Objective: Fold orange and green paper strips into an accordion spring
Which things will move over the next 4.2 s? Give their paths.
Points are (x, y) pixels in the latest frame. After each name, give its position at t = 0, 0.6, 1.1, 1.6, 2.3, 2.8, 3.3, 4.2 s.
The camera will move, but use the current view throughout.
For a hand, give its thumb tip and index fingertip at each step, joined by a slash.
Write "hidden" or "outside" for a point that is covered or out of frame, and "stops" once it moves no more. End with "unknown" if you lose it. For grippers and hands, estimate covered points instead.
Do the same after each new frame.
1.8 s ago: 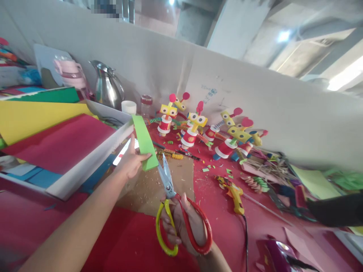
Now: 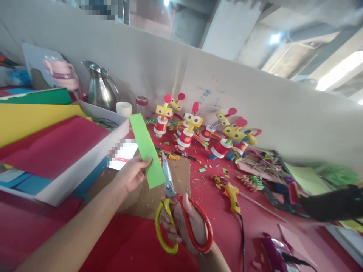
light green paper strip: (147, 150) (152, 152) (152, 153) (148, 158) (148, 157) (151, 187) (157, 191) (152, 164)
scissors with red and yellow handles: (174, 202) (177, 199) (178, 201) (174, 204) (176, 203) (181, 197) (184, 197) (188, 196)
left hand: (153, 159)/(155, 155) (160, 164)/(161, 161) (157, 164)/(159, 157) (151, 155)/(153, 152) (152, 156)/(152, 153) (150, 159)/(154, 158) unknown
right hand: (185, 191)/(164, 199) (189, 191)/(169, 184) (190, 192)/(167, 184) (186, 194)/(163, 185) (187, 195)/(165, 185) (177, 199)/(170, 192) (166, 209)/(172, 188) (170, 200)/(176, 185)

